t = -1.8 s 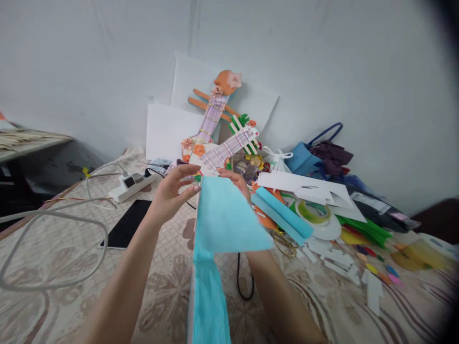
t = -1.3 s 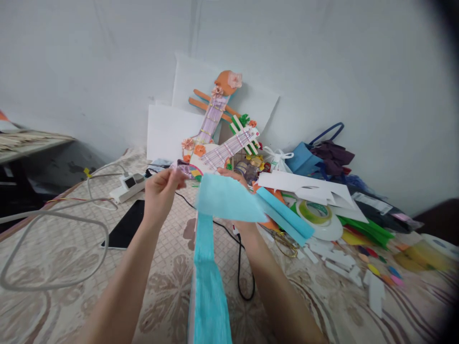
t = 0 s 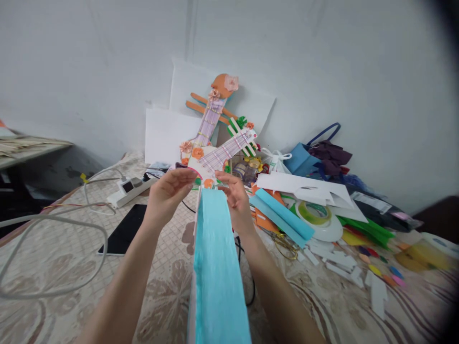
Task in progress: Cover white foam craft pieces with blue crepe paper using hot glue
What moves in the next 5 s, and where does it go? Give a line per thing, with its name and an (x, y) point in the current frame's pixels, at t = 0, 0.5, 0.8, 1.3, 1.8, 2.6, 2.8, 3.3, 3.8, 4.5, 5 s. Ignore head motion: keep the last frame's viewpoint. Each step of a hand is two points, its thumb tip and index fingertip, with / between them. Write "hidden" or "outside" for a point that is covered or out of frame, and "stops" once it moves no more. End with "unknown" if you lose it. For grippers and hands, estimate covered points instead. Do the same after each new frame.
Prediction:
blue crepe paper strip: (219, 263) (208, 264) (216, 265) (209, 266) (207, 263) (210, 261) (212, 262) (216, 262) (214, 261) (202, 244) (221, 243)
white foam craft piece with blue edging: (195, 282) (195, 280) (194, 279) hidden hidden hidden hidden (195, 275) (193, 301) outside (200, 203)
left hand: (195, 186)/(193, 175) (174, 172)/(187, 185) (168, 167)/(185, 178) (180, 175)/(179, 179) (187, 182)/(174, 174) (204, 198)/(202, 179) (204, 196)/(205, 187) (204, 194)/(200, 179) (203, 192)/(200, 179) (203, 154)/(203, 145) (194, 179)/(210, 178)
right hand: (218, 194)/(219, 181) (215, 195)/(217, 181) (214, 195)/(216, 181) (215, 194)/(216, 181) (216, 194)/(217, 181) (213, 198)/(215, 183) (216, 197)/(218, 190) (216, 197)/(218, 182) (215, 194)/(214, 186) (222, 160)/(224, 152) (223, 182)/(222, 173)

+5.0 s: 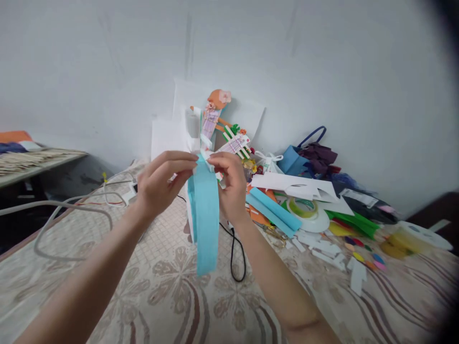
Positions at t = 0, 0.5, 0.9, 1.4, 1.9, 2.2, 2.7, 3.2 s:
blue crepe paper strip: (207, 212) (203, 226) (207, 225) (207, 228) (204, 222) (205, 224) (202, 221) (204, 214)
white foam craft piece with blue edging: (192, 186) (192, 154) (190, 170) (192, 154) (192, 158) (193, 155) (191, 151) (187, 151)
white hot glue gun: (230, 225) (230, 225) (230, 225) (230, 225) (230, 225) (232, 210) (250, 190) hidden
left hand: (189, 172)/(198, 169) (186, 185)/(190, 177) (189, 186)/(190, 180) (190, 187)/(192, 179) (186, 180)/(186, 175) (185, 177)/(189, 171) (182, 176)/(187, 170) (181, 169)/(187, 166)
right hand: (208, 173)/(206, 166) (211, 187)/(208, 172) (212, 186)/(206, 174) (212, 184)/(204, 170) (252, 214)/(251, 205) (225, 216)/(227, 212) (242, 200)/(235, 210) unknown

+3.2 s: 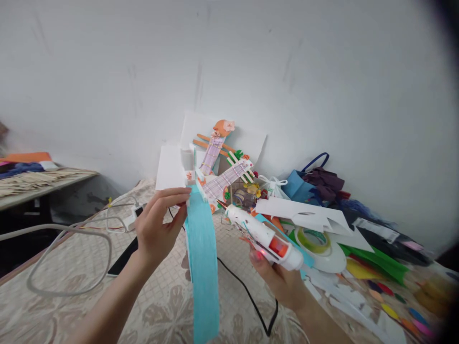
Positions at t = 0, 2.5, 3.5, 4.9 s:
blue crepe paper strip: (204, 258) (216, 263) (213, 251) (219, 259)
white foam craft piece with blue edging: (190, 186) (197, 224) stops
left hand: (184, 204)/(189, 203) (193, 202)/(200, 193) stops

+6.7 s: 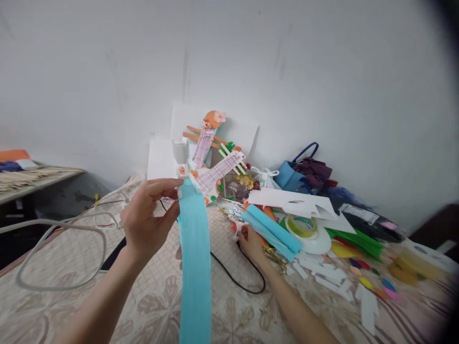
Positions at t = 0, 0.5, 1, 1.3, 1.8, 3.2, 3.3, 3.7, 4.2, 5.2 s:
blue crepe paper strip: (196, 258) (197, 256) (210, 258) (216, 257) (198, 252) (238, 253) (267, 167) (200, 101) (234, 106) (275, 203)
white foam craft piece with blue edging: (182, 177) (183, 180) (180, 228) (180, 233) (177, 231) (183, 229) stops
left hand: (180, 198)/(177, 186) (182, 201)/(179, 191) (181, 205)/(179, 196) (181, 206)/(179, 196) (179, 203)/(182, 197) (182, 200)/(187, 198) (186, 200)/(185, 200) (185, 199)/(184, 200) (192, 202)/(186, 198) (186, 199)/(185, 200)
right hand: (237, 228)/(239, 228) (208, 209)/(213, 204) (199, 200)/(202, 191) (200, 200)/(202, 191) (200, 202)/(200, 188) (202, 194)/(200, 194) stops

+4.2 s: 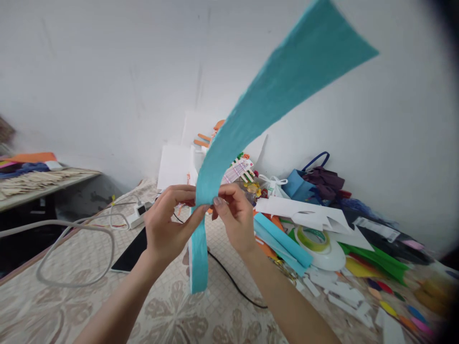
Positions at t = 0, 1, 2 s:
blue crepe paper strip: (247, 119) (286, 211) (270, 258)
left hand: (205, 207)/(199, 202) (200, 203)/(198, 205) (201, 210)/(192, 190)

